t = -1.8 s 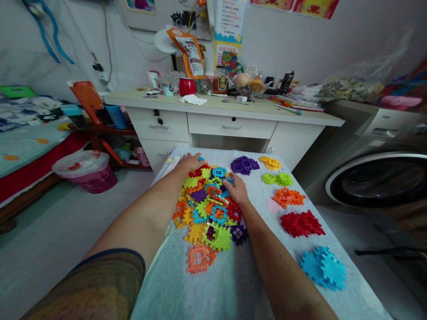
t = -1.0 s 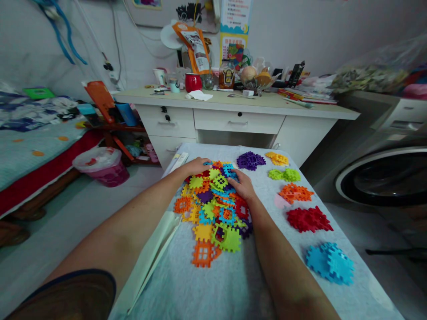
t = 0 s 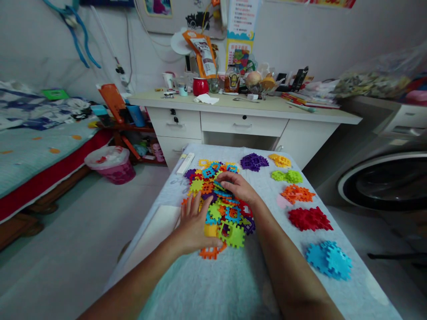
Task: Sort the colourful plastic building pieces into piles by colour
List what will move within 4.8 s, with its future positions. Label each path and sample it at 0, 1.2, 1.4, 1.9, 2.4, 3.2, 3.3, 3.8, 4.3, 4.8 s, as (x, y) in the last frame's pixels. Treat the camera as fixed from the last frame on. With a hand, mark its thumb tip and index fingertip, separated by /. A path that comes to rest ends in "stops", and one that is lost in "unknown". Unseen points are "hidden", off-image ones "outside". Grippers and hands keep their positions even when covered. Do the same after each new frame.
left hand: (220, 242)/(211, 198) (220, 242)/(212, 208) (218, 236)/(209, 205) (225, 244)/(212, 206) (225, 243)/(214, 206) (225, 237)/(213, 205) (225, 237)/(213, 205) (224, 234)/(213, 206) (214, 223)/(207, 203) (212, 222)/(208, 203)
right hand: (221, 184)/(218, 180) (231, 174)/(228, 174) (221, 183)/(218, 180) (243, 178)/(240, 174) (235, 187)/(231, 184) (253, 206)/(250, 199) (248, 206)/(246, 200) (243, 209)/(241, 203) (257, 204)/(257, 192) (255, 210)/(254, 195)

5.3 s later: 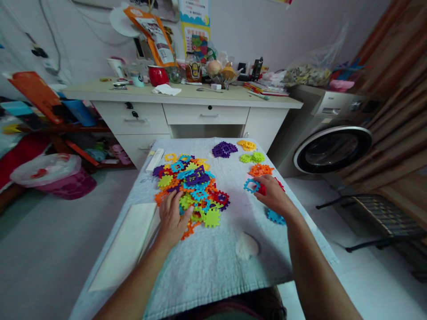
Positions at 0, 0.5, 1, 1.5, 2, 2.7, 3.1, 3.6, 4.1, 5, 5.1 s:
blue square frame piece: (252, 186) (273, 213) stops
red building piece: (220, 197) (220, 197) (221, 197) (229, 191) (257, 189) (258, 190) (259, 190) (259, 190) (259, 190) hidden hidden
purple window piece: (223, 203) (223, 203) (223, 203) (223, 203) (223, 203) (223, 203) (223, 200) (225, 200) (230, 198) (219, 150) (218, 149)
right hand: (257, 192)/(251, 181) (283, 217)/(269, 205) (228, 210)/(219, 199) (231, 199)/(226, 195) (262, 188)/(259, 185) (242, 193)/(239, 191) (223, 208)/(221, 198) (225, 208)/(222, 197) (232, 196)/(233, 187) (222, 153)/(221, 151) (220, 152)/(219, 150)

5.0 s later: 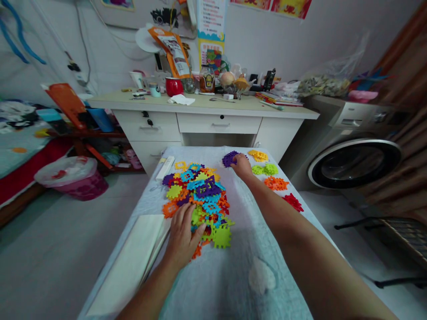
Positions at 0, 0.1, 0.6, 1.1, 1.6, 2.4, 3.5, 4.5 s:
light blue open frame piece: (220, 186) (220, 186) (220, 186) (219, 185) (223, 180) (282, 229) (288, 237) (288, 237)
lime green square piece: (222, 236) (222, 236) (222, 236) (222, 236) (222, 236) (222, 236) (223, 237) (259, 168)
right hand: (233, 164)/(232, 162) (231, 162)/(230, 160) (232, 161)/(228, 158) (218, 181)/(217, 181) (227, 179)/(225, 183) (284, 221)/(281, 223) (223, 250)/(220, 229) (260, 172)/(261, 164)

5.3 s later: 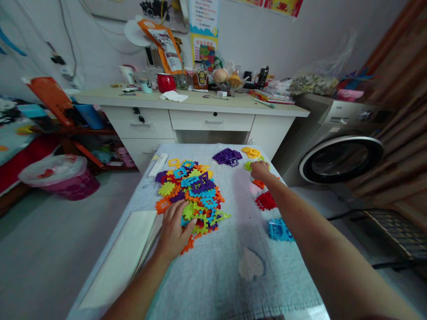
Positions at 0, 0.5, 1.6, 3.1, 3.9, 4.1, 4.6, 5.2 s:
lime green square piece: (251, 165) (252, 165) (262, 165) hidden hidden hidden hidden hidden
purple frame piece: (205, 183) (205, 183) (205, 183) (214, 180) (217, 162) (216, 163) (218, 161) hidden
left hand: (193, 218)/(189, 203) (193, 219)/(189, 204) (193, 219)/(189, 203) (201, 229)/(193, 203) stops
right hand: (255, 172)/(251, 169) (257, 164)/(253, 161) (263, 156)/(261, 155) (217, 187)/(215, 176) (231, 157)/(229, 153) (221, 166)/(219, 163) (221, 167)/(218, 166) (230, 161)/(226, 159)

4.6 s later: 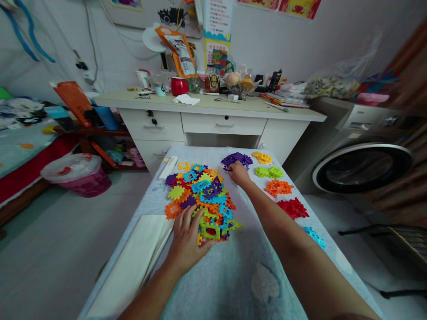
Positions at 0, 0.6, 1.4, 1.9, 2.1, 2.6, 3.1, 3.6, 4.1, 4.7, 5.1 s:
purple square window piece: (211, 190) (211, 190) (212, 191) (223, 178) (237, 171) (241, 167) (238, 165) hidden hidden hidden hidden
right hand: (231, 172)/(228, 171) (241, 167)/(237, 164) (219, 194)/(215, 188) (229, 181)/(232, 181) (238, 174)/(242, 176) (245, 168)/(245, 165) (232, 177)/(233, 172) (232, 174)/(231, 169) (227, 175)/(229, 167) (229, 177)/(231, 167) (221, 186)/(217, 180)

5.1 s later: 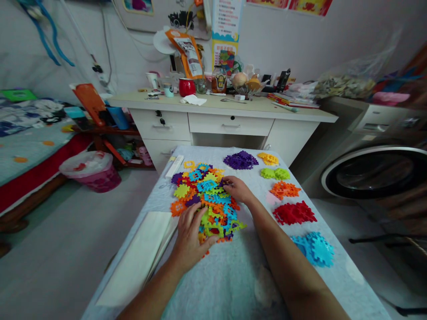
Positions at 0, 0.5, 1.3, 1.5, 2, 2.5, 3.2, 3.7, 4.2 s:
small purple building piece: (223, 183) (225, 185) (242, 176) (245, 174) (243, 158) hidden hidden hidden hidden
small yellow building piece: hidden hidden (234, 181) (234, 181) (234, 181) (234, 181) (246, 167) (259, 164) (271, 162)
left hand: (214, 233)/(207, 210) (214, 227)/(210, 199) (201, 189)/(194, 181) stops

